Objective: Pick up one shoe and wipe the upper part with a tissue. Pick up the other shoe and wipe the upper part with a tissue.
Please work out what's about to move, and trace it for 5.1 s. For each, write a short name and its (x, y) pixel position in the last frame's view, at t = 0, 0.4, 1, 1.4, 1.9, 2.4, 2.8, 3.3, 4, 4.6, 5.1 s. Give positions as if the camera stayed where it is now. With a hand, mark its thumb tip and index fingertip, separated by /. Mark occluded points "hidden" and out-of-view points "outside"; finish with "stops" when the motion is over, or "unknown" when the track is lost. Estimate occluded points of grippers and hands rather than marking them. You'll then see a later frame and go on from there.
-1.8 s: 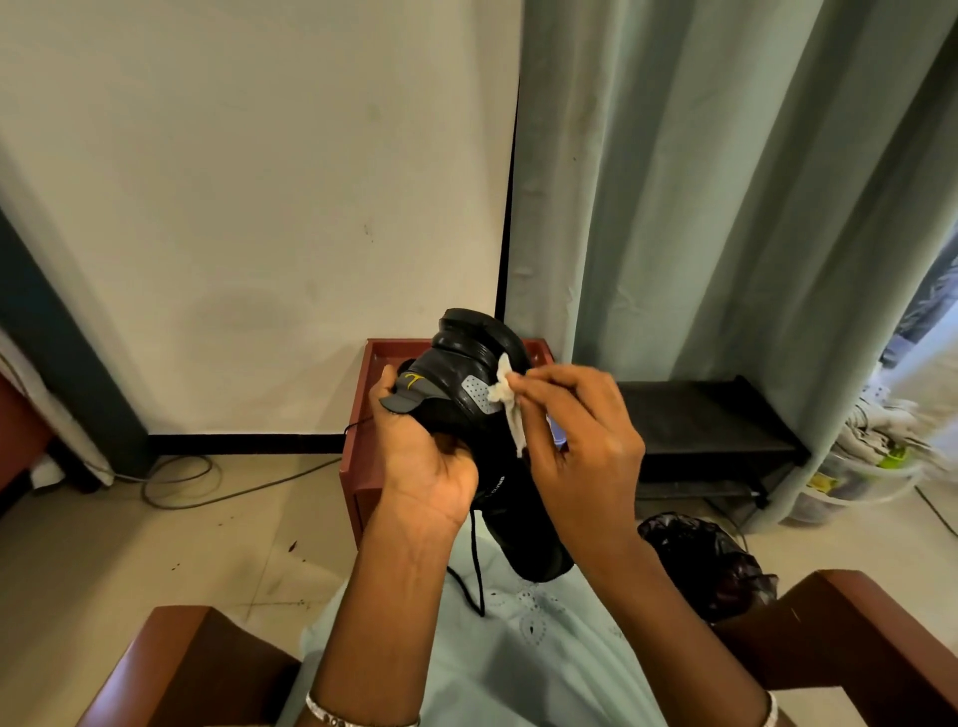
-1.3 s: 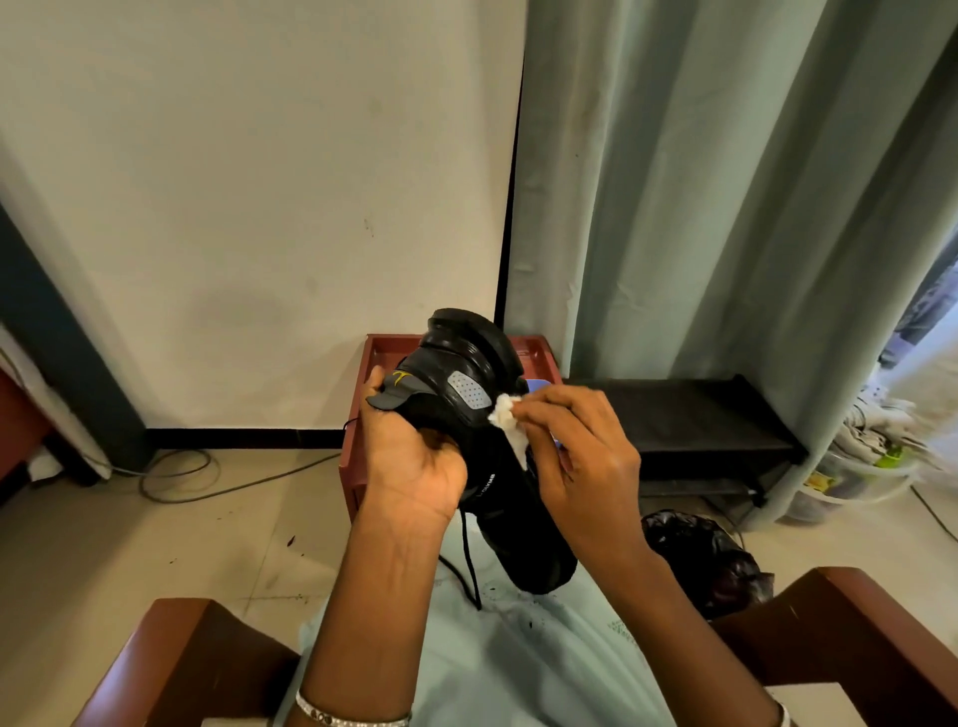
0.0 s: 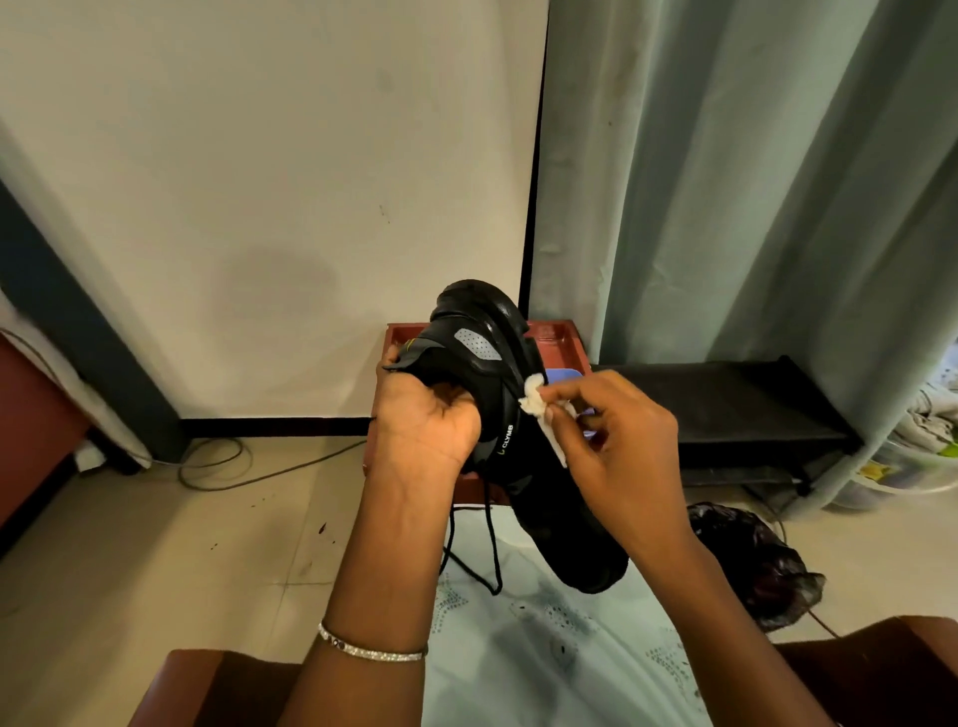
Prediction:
black sneaker: (512, 427) (506, 393) (499, 344) (502, 351) (500, 379) (495, 404) (496, 410) (496, 410) (496, 410) (496, 410) hidden
black sneaker: hidden hidden (458, 331) (458, 331) (458, 331) (458, 331) (439, 275) (437, 297) (424, 273) (390, 199) (468, 139)
crumpled white tissue: (536, 402) (478, 415) (638, 370) (648, 371) (592, 378) (561, 374) (532, 387) (534, 403) (536, 404) (540, 389) (533, 330)
right hand: (553, 408)/(543, 394) (511, 419)/(498, 409) (652, 377)/(651, 355) (660, 377)/(661, 358) (600, 386)/(601, 366) (569, 385)/(569, 366) (541, 392)/(540, 379) (542, 414)/(540, 392) (544, 412)/(542, 393) (546, 405)/(552, 381) (546, 332)/(547, 306)

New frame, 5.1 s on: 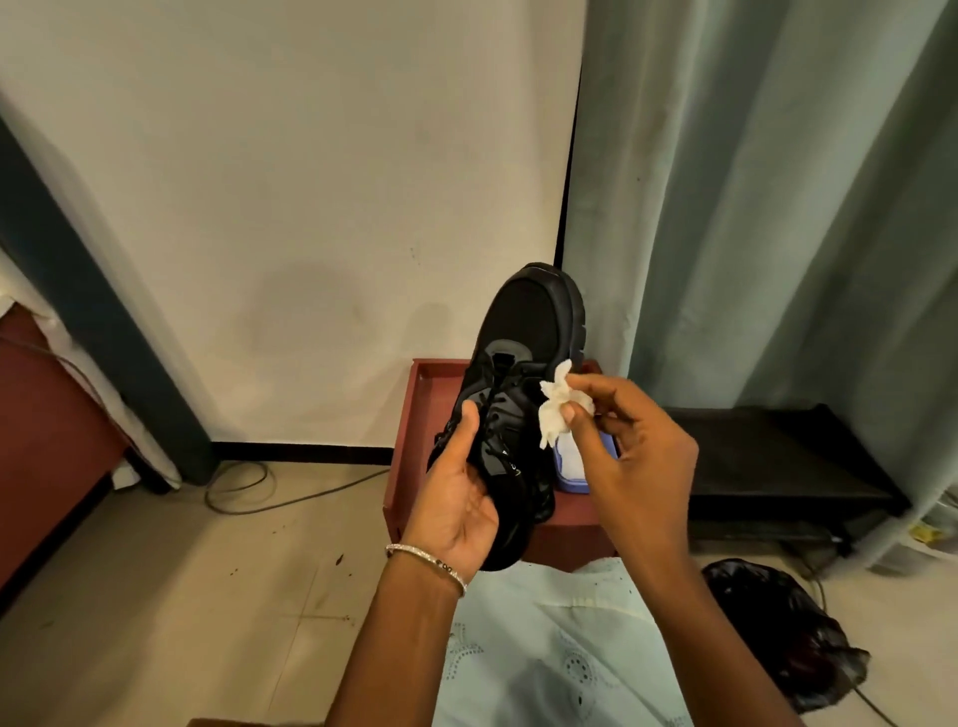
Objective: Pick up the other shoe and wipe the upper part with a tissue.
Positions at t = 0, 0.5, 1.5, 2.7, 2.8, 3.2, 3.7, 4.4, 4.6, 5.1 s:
black sneaker: (509, 405) (537, 417) (523, 432) (551, 529) (558, 546) (562, 539) (556, 540) (540, 533) (519, 530) (522, 533)
crumpled white tissue: (558, 403) (522, 461) (499, 495) (515, 581) (537, 544) (518, 574) (522, 569) (535, 546) (516, 599) (526, 596)
left hand: (480, 404)/(526, 408) (497, 416)/(548, 424) (492, 441)/(524, 428) (502, 479)/(550, 483) (512, 488)/(558, 502) (516, 488)/(565, 499) (511, 489)/(556, 498) (499, 488)/(543, 490) (483, 486)/(525, 486) (490, 494)/(533, 492)
right hand: (571, 406)/(574, 380) (541, 480)/(535, 453) (519, 515)/(516, 492) (546, 594)/(533, 571) (574, 557)/(560, 535) (559, 589)/(545, 555) (559, 584)/(547, 553) (572, 567)/(558, 538) (549, 618)/(533, 590) (554, 626)/(542, 590)

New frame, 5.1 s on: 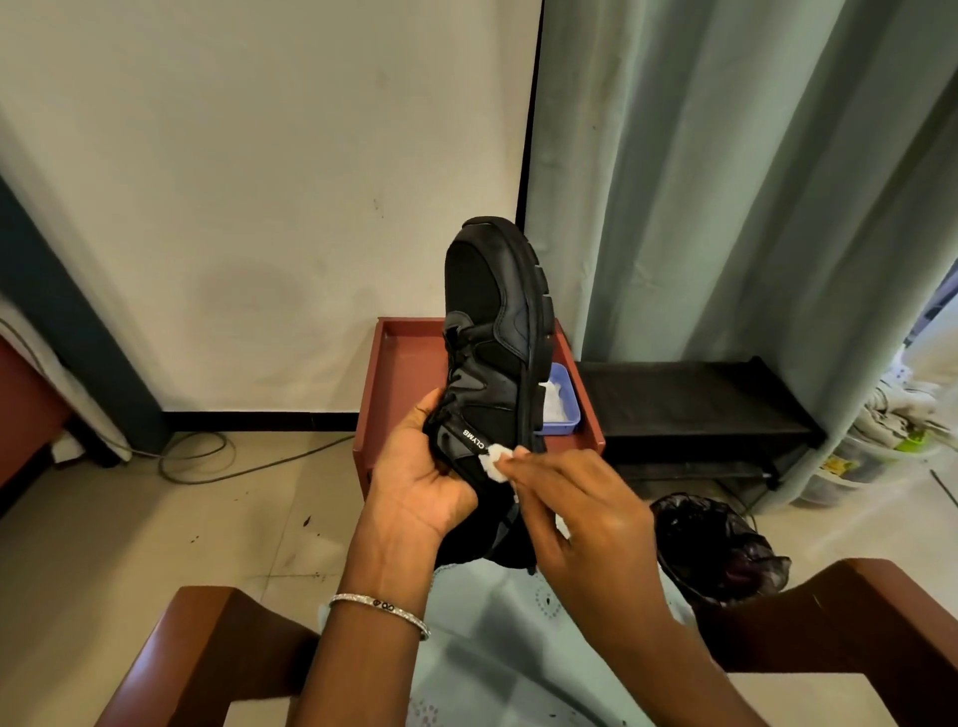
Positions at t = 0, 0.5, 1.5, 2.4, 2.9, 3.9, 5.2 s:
black sneaker: (494, 390) (491, 389) (509, 398) (528, 398) (529, 380) (507, 388) (469, 376)
crumpled white tissue: (497, 462) (505, 450) (545, 412) (562, 430) (482, 438) (503, 461) (516, 449)
left hand: (462, 386)/(502, 386) (467, 392)/(513, 399) (491, 397)/(527, 403) (495, 387)/(532, 389) (480, 376)/(530, 382) (468, 373)/(509, 373) (450, 375)/(489, 364)
right hand: (522, 484)/(511, 454) (530, 468)/(523, 443) (557, 428)/(554, 415) (575, 440)/(569, 423) (509, 438)/(494, 419) (532, 474)/(521, 452) (540, 462)/(532, 446)

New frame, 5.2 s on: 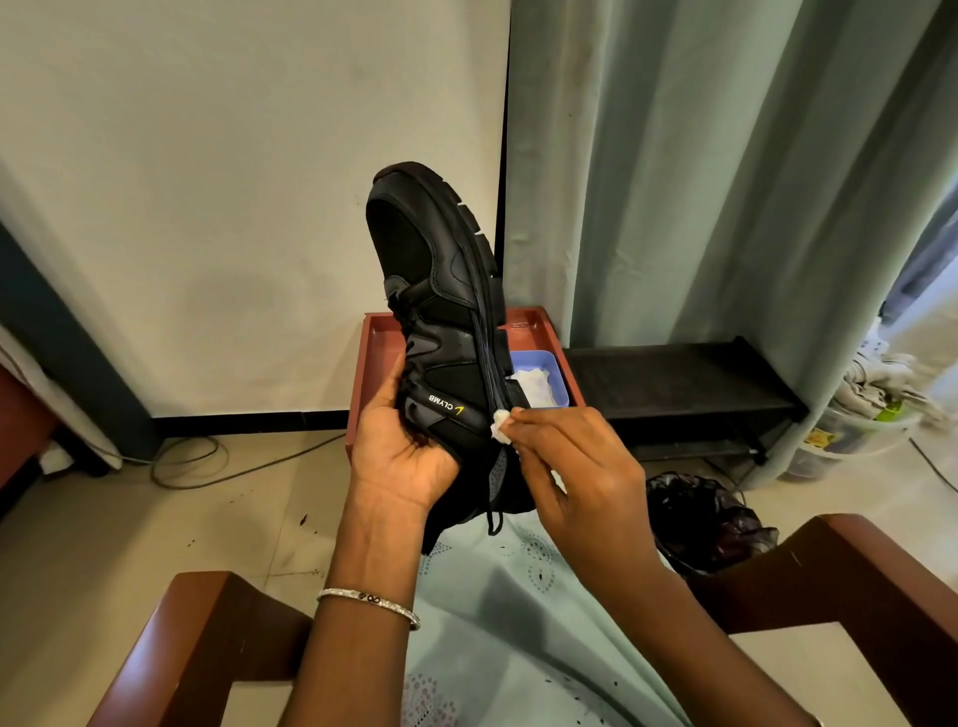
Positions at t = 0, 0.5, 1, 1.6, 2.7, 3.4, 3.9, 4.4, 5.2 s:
black sneaker: (452, 357) (473, 356) (462, 350) (503, 361) (511, 364) (517, 374) (521, 391) stops
crumpled white tissue: (501, 426) (518, 377) (519, 423) (540, 428) (519, 357) (507, 393) (522, 383) (534, 380) (543, 376)
left hand: (433, 355)/(471, 345) (446, 351)/(497, 345) (444, 341)/(479, 331) (474, 352)/(517, 345) (480, 350)/(525, 360) (488, 357)/(530, 373) (498, 366)/(535, 381) (504, 376)/(540, 391) (497, 376)/(533, 391)
right hand: (525, 438)/(516, 422) (539, 387)/(533, 371) (544, 432)/(536, 416) (555, 423)/(548, 408) (557, 360)/(552, 346) (543, 410)/(533, 395) (551, 406)/(546, 389) (568, 404)/(555, 382) (576, 394)/(572, 376)

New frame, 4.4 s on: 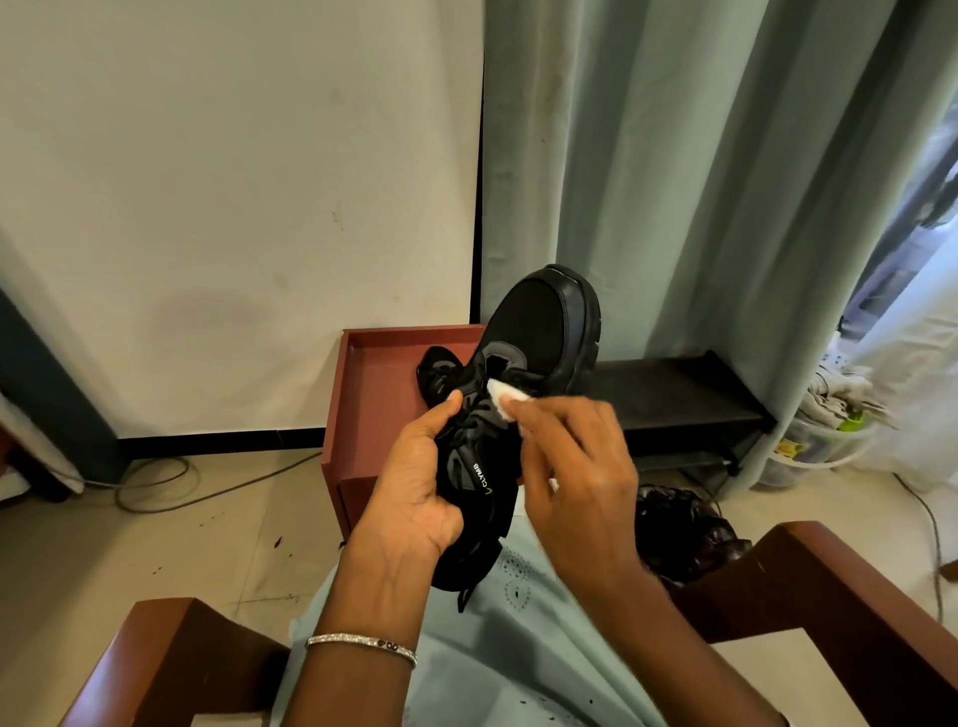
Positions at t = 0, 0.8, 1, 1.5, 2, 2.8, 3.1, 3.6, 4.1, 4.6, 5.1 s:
black sneaker: (497, 417) (496, 412) (499, 413) (504, 409) (492, 400) (494, 405) (487, 410) (495, 415) (498, 415) (491, 410) (474, 404)
crumpled white tissue: (504, 396) (514, 392) (561, 337) (577, 331) (539, 397) (572, 330) (514, 404) (538, 408) (566, 388) (591, 346) (593, 304)
left hand: (476, 392)/(511, 407) (469, 393)/(505, 407) (475, 395)/(502, 403) (482, 395)/(507, 400) (461, 378)/(489, 382) (469, 390)/(496, 395) (464, 393)/(500, 404) (471, 397)/(502, 407) (476, 399)/(504, 405) (476, 390)/(500, 393) (466, 382)/(490, 382)
right hand: (537, 420)/(525, 398) (546, 409)/(541, 391) (588, 354)/(587, 337) (599, 350)/(600, 334) (560, 402)/(557, 392) (593, 355)/(593, 328) (550, 418)/(538, 399) (559, 425)/(555, 402) (582, 405)/(584, 381) (606, 368)/(608, 342) (615, 327)/(618, 303)

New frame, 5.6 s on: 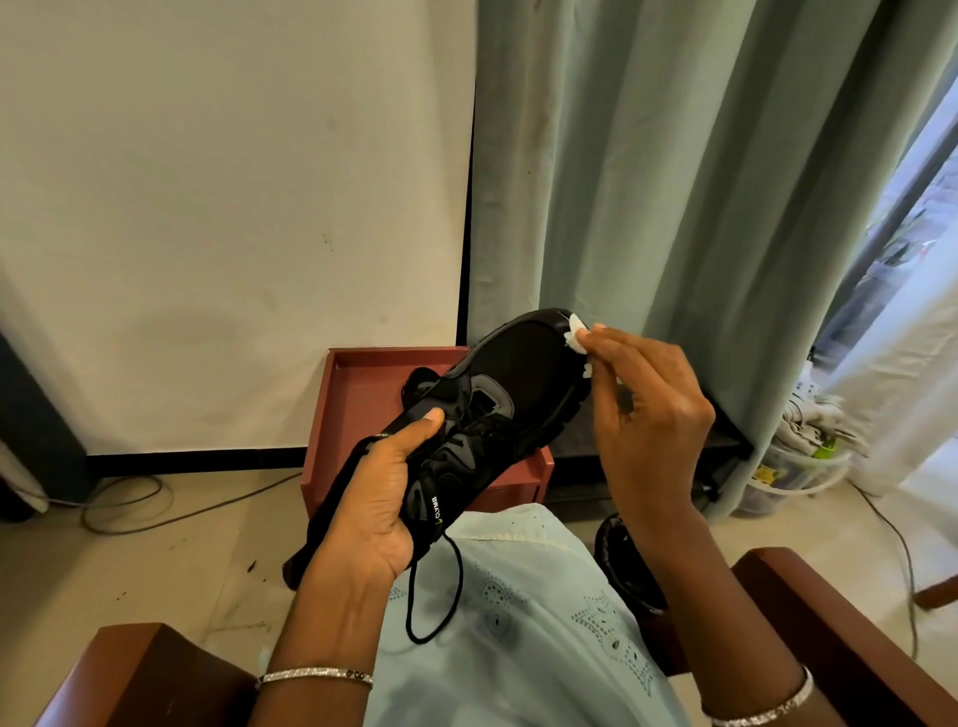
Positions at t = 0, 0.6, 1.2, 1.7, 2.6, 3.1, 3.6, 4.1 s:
black sneaker: (452, 442) (457, 445) (464, 444) (455, 436) (430, 433) (429, 434) (428, 442) (433, 441)
crumpled white tissue: (576, 336) (580, 336) (548, 382) (537, 389) (514, 382) (501, 378) (512, 370) (582, 367)
left hand: (454, 415)/(472, 414) (462, 418)/(479, 420) (466, 419)/(483, 423) (465, 415)/(474, 418) (470, 412)/(459, 393) (479, 422)/(470, 405) (507, 431)/(495, 439) (507, 438)/(497, 435)
right hand: (598, 355)/(598, 334) (605, 355)/(607, 333) (568, 407)/(568, 381) (557, 413)/(557, 387) (550, 391)/(534, 381) (534, 387)/(519, 375) (545, 391)/(528, 365) (613, 382)/(592, 364)

